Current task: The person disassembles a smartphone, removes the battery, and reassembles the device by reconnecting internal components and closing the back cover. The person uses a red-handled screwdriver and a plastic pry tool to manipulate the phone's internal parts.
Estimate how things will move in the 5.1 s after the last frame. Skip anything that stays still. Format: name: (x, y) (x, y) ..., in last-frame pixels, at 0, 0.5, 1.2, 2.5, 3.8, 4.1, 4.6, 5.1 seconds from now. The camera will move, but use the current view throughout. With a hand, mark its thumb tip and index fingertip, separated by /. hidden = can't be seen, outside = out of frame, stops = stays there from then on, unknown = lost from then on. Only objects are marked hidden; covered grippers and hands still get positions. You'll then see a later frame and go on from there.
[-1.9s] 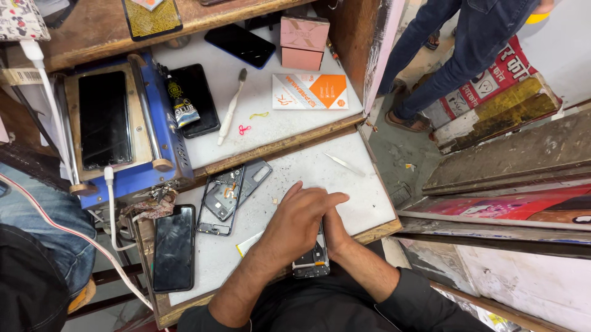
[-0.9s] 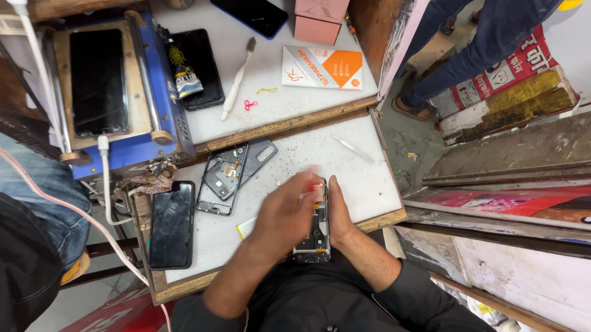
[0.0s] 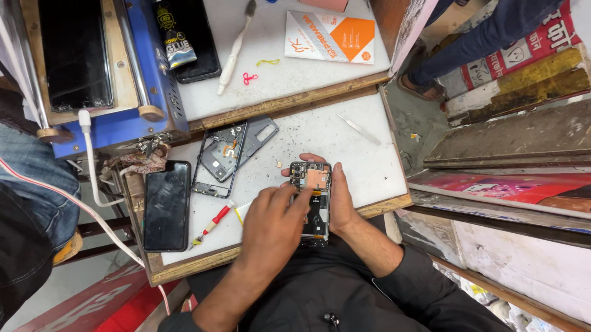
silver phone battery with yellow edges: (243, 214) (243, 214) (243, 214) (243, 214) (235, 208) (243, 210) (243, 198) (240, 194)
left hand: (301, 210)/(303, 189) (316, 220)/(318, 210) (308, 255)/(309, 240) (280, 208)/(260, 181) (210, 211)/(246, 189) (232, 219)/(241, 195) (249, 205)/(243, 186) (253, 205)/(240, 182)
right hand: (339, 160)/(301, 155) (340, 158)/(306, 153) (314, 185)/(308, 147) (308, 190)/(309, 152) stops

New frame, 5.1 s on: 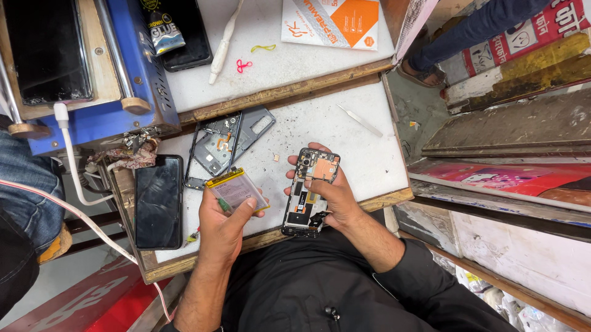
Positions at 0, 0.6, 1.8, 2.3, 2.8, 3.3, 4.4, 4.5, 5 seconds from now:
silver phone battery with yellow edges: (237, 192) (302, 199) (309, 200) (312, 200) (315, 209) (318, 208) stops
left hand: (251, 199)/(238, 176) (291, 201)/(289, 186) (300, 198)/(287, 196) (300, 210)/(285, 187) (315, 193)/(283, 154) (318, 192)/(293, 154) (320, 182)/(301, 155) stops
right hand: (307, 184)/(310, 144) (307, 181)/(310, 143) (342, 153)/(306, 144) (345, 152)/(307, 143) (344, 158)/(304, 152) (346, 158)/(306, 151) (344, 154)/(303, 150) stops

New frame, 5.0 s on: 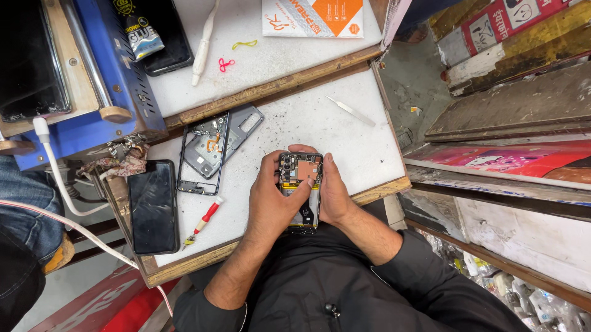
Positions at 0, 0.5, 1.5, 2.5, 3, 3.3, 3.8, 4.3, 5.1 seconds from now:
opened smartphone body: (301, 192) (301, 192) (290, 189) (289, 189) (276, 183) (275, 174) (280, 171) (283, 172) (291, 178)
silver phone battery with yellow edges: (304, 206) (304, 206) (286, 204) (285, 203) (275, 195) (270, 188) (276, 185) (279, 186) (282, 187)
left hand: (310, 182)/(286, 153) (311, 180)/(283, 152) (271, 214)/(274, 206) (270, 214)/(274, 207) (262, 208)/(265, 197) (270, 204)/(245, 174) (292, 198)/(262, 165) (293, 199)/(267, 167) (295, 208)/(285, 172)
right hand: (330, 151)/(292, 149) (326, 150)/(291, 149) (290, 198)/(286, 179) (293, 193)/(285, 176) (291, 201)/(279, 182) (287, 202)/(280, 183) (284, 210)/(281, 178) (286, 211)/(285, 173) (313, 179)/(296, 172)

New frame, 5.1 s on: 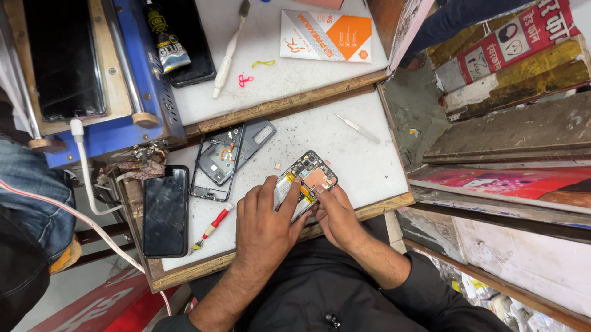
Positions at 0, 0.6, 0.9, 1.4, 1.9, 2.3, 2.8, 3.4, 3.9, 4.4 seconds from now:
opened smartphone body: (300, 186) (299, 183) (262, 191) (268, 198) (268, 198) (267, 198) (272, 198) stops
left hand: (303, 215)/(296, 180) (309, 212)/(293, 176) (231, 194)/(280, 177) (237, 190)/(286, 180) (238, 188)/(287, 184) (239, 188)/(289, 185) (242, 187)/(292, 186) stops
right hand: (320, 189)/(304, 181) (324, 192)/(304, 176) (321, 183)/(308, 174) (296, 191)/(286, 180) (295, 196)/(286, 184) (296, 196)/(287, 184) (298, 195)/(290, 183) stops

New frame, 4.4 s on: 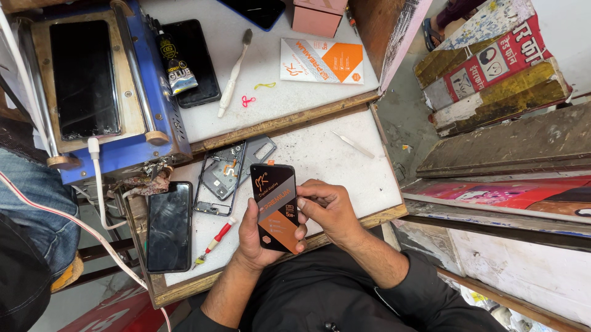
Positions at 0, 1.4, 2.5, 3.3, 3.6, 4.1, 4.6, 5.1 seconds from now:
opened smartphone body: (276, 208) (275, 207) (277, 207) (278, 197) (277, 191) (267, 192) (206, 253) (294, 216)
white and orange screen package: (321, 61) (321, 61) (321, 61) (321, 61) (321, 55) (324, 37) (304, 231) (282, 236)
left hand: (247, 199)/(293, 195) (246, 199)/(293, 194) (246, 198)/(293, 196) (249, 192)/(292, 183) (249, 187)/(291, 179) (236, 186)/(281, 177) (202, 279)/(217, 233) (304, 240)/(300, 207)
right hand: (300, 202)/(293, 192) (301, 201)/(293, 192) (302, 201)/(294, 192) (351, 139)/(346, 127) (342, 97)/(341, 75) (353, 65)/(357, 66) (318, 200)/(315, 195) (321, 177)/(315, 171)

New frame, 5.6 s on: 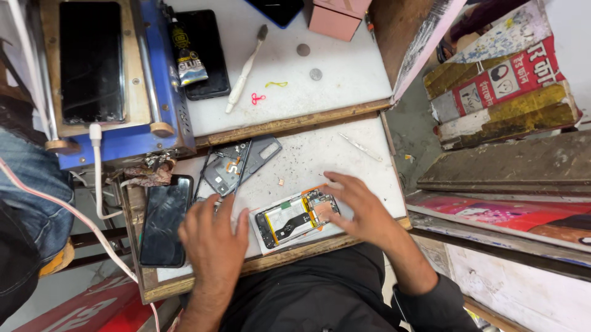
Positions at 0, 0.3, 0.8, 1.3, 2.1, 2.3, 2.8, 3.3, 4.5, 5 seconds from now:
opened smartphone body: (296, 219) (297, 216) (297, 214) (305, 219) (305, 219) (305, 219) (305, 219) (319, 205) (327, 200) (324, 195)
silver phone battery with yellow edges: (290, 220) (290, 220) (290, 220) (290, 220) (290, 220) (290, 220) (290, 220) (295, 208) (302, 208) (298, 202)
dark phone midframe: (223, 175) (224, 176) (228, 185) (242, 190) (264, 179) (281, 182) (317, 149) (306, 153) (296, 180) (290, 177)
left hand: (249, 213)/(233, 194) (238, 214)/(228, 205) (235, 223)/(233, 218) (240, 224)/(231, 216) (222, 205)/(217, 199) (234, 194)/(239, 189) (288, 219)/(276, 192) (287, 236)/(295, 200) (296, 202)/(301, 191) (301, 215)/(297, 192)
right hand: (330, 216)/(323, 188) (324, 234)/(314, 201) (323, 222)/(320, 195) (286, 211)/(282, 187) (296, 191)/(295, 165) (321, 174)/(318, 148) (341, 154)/(339, 147) (331, 161)/(331, 147) (313, 177)/(310, 161) (309, 178)/(305, 163)

